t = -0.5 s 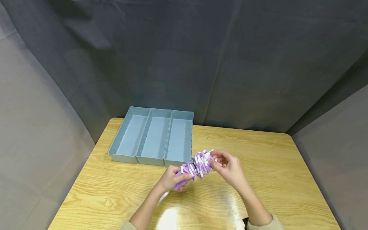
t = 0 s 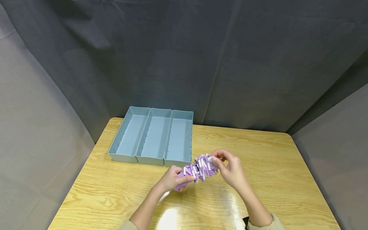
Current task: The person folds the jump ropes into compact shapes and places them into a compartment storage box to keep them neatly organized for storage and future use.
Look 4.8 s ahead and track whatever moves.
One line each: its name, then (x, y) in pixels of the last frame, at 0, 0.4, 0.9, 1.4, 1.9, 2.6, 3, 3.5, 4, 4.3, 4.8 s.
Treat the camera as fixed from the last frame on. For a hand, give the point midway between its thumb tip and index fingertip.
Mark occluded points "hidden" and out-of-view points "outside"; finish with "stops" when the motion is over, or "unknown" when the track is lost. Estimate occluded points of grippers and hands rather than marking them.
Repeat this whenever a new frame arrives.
purple and white beaded jump rope: (198, 170) (202, 174) (202, 177) (202, 180) (201, 181) (199, 176) (194, 168) (179, 155) (168, 146) (163, 142) hidden
left hand: (195, 179) (196, 183) (195, 185) (196, 189) (195, 189) (195, 185) (192, 178) (182, 167) (174, 159) (170, 153) unknown
right hand: (217, 156) (220, 151) (220, 146) (221, 144) (219, 145) (215, 145) (214, 141) (212, 139) (205, 141) (200, 143) unknown

